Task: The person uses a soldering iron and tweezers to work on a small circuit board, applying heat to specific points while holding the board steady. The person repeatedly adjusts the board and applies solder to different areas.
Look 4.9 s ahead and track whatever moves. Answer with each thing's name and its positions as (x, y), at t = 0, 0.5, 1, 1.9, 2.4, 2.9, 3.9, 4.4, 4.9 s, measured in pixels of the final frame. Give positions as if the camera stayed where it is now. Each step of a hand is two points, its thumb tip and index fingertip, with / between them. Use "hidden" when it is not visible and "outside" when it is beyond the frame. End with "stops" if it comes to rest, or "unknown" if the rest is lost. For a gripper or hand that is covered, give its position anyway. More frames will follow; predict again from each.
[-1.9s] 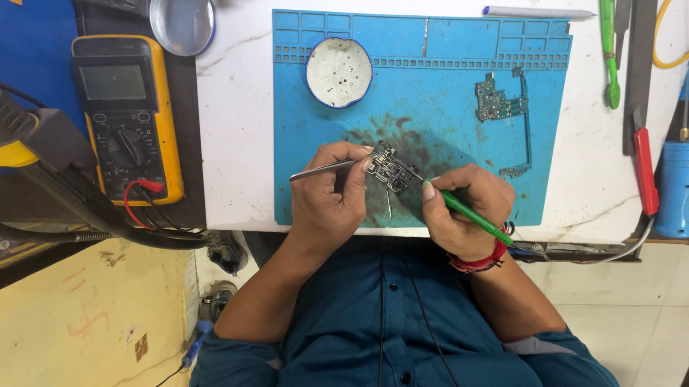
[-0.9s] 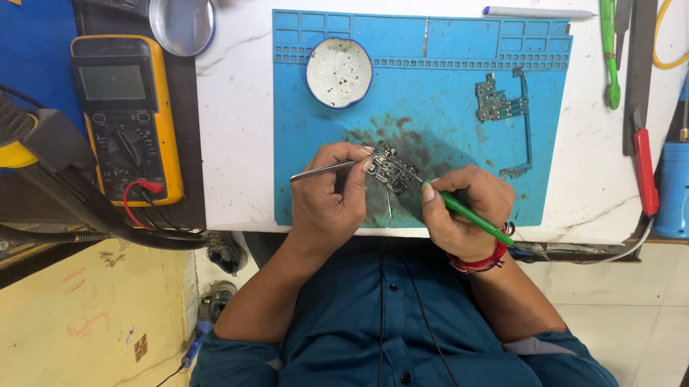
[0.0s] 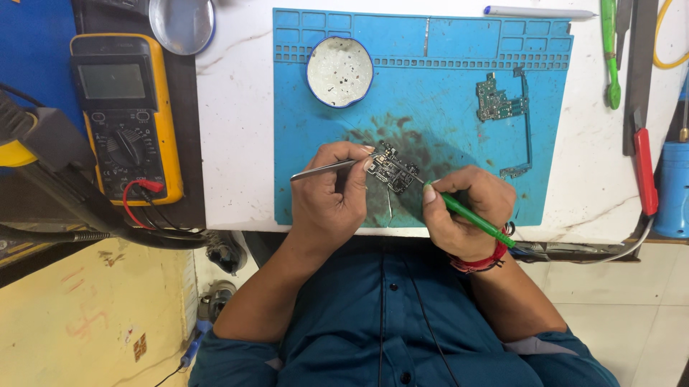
green soldering iron: (451, 202) (454, 200) (453, 200) (454, 200) (455, 180) (455, 173) (510, 205) (436, 168) (465, 171)
right hand: (431, 185)/(441, 188) (433, 182)/(443, 186) (433, 184)/(443, 186) (433, 183)/(443, 187) (430, 170)/(435, 154) (439, 170)/(444, 136) (494, 183)/(495, 175) (407, 187)/(422, 152) (451, 180)/(467, 148)

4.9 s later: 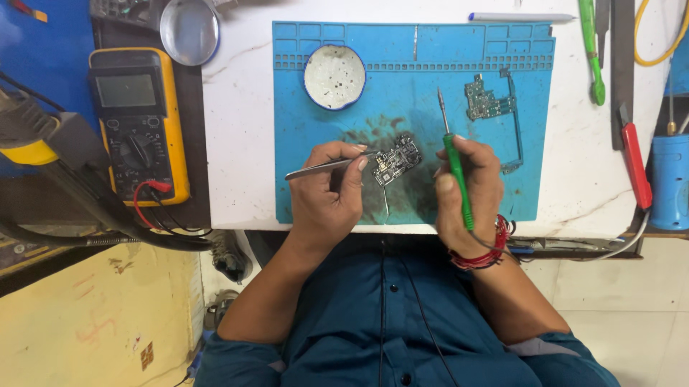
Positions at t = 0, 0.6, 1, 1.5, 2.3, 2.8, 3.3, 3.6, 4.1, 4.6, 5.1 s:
green soldering iron: (455, 163) (448, 198) stops
metal tweezers: (331, 166) (345, 169) (345, 170) (345, 170) (345, 170) (349, 173) stops
left hand: (362, 156)/(355, 151) (375, 164)/(368, 156) (375, 163)/(368, 156) (376, 163)/(368, 156) stops
right hand: (443, 172)/(456, 141) (434, 189)/(442, 182) stops

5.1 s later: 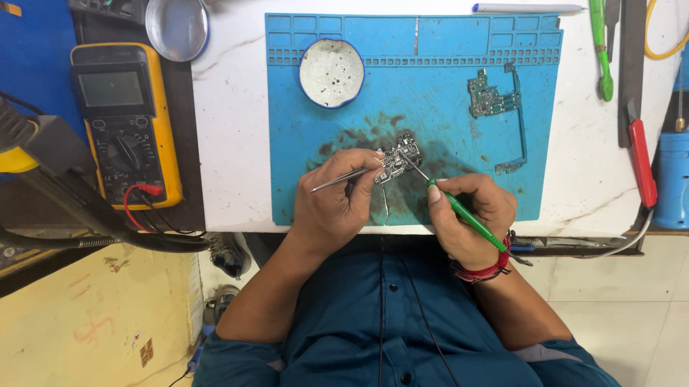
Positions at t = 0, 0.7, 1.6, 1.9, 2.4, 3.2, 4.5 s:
left hand: (381, 168)/(371, 160) (380, 167)/(371, 159) (379, 167)/(371, 159) (379, 168)/(370, 160) (379, 167)/(371, 159) (374, 165)/(365, 157) (366, 160)/(359, 154)
right hand: (436, 186)/(443, 186) (437, 186)/(445, 184) (439, 186)/(446, 186) (438, 186)/(447, 186) (439, 185)/(447, 184) (440, 185)/(437, 170) (429, 180)/(442, 175)

